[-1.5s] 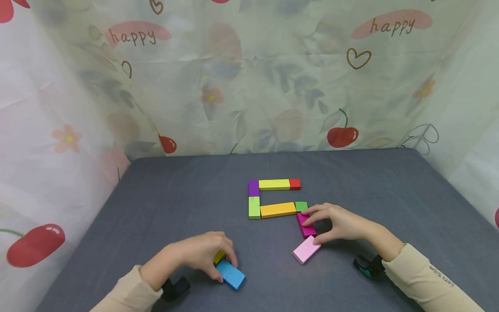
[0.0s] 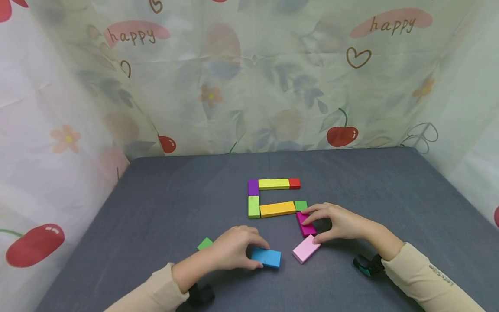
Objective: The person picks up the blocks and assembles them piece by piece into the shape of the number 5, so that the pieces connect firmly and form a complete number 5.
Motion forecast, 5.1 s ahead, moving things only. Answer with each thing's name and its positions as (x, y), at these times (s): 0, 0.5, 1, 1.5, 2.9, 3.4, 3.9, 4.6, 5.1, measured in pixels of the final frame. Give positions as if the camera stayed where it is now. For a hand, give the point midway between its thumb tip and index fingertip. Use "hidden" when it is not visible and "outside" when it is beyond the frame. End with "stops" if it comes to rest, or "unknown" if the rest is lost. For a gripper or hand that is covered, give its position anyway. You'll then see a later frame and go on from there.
blue rectangular block: (266, 257) (274, 258) (278, 260) (281, 260) (284, 264) stops
left hand: (266, 255) (274, 255) (278, 258) (281, 257) (283, 263) (283, 263) (283, 263) (281, 257) (260, 246)

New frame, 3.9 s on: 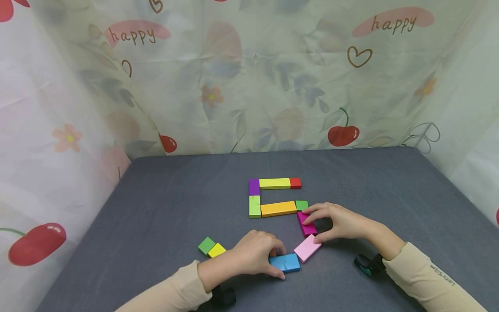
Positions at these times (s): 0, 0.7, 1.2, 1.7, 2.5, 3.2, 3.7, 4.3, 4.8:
yellow square block: (218, 251) (218, 251) (218, 251) (218, 251) (218, 253) (224, 249) (232, 249) (243, 253) (249, 255)
left hand: (284, 263) (281, 257) (261, 246) (232, 249) (221, 253) (228, 248) (236, 247) (246, 251) (253, 254)

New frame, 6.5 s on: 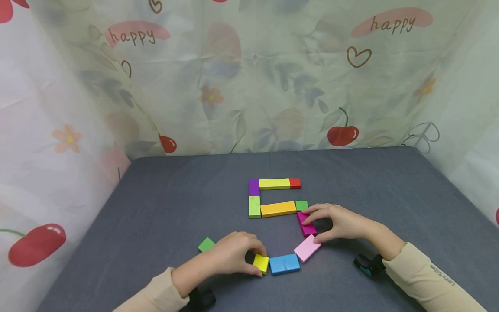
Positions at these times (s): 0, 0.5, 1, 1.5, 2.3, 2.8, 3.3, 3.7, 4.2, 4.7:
green square block: (207, 245) (207, 245) (207, 245) (207, 245) (207, 245) (207, 245) (207, 245) (207, 247) (208, 247) (222, 248)
left hand: (264, 262) (264, 264) (264, 262) (263, 262) (263, 260) (238, 244) (215, 244) (212, 246) (211, 246) (225, 248)

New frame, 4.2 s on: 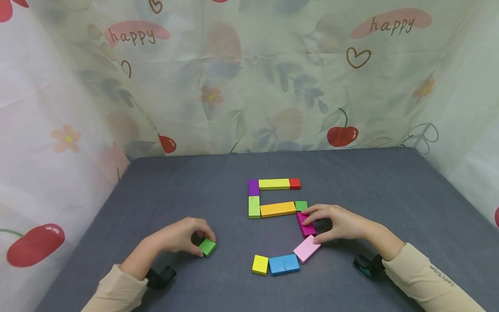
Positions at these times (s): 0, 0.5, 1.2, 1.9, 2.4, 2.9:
green square block: (207, 247) (221, 248) (240, 255) (246, 258) stops
left hand: (211, 246) (224, 248) (242, 254) (248, 258) stops

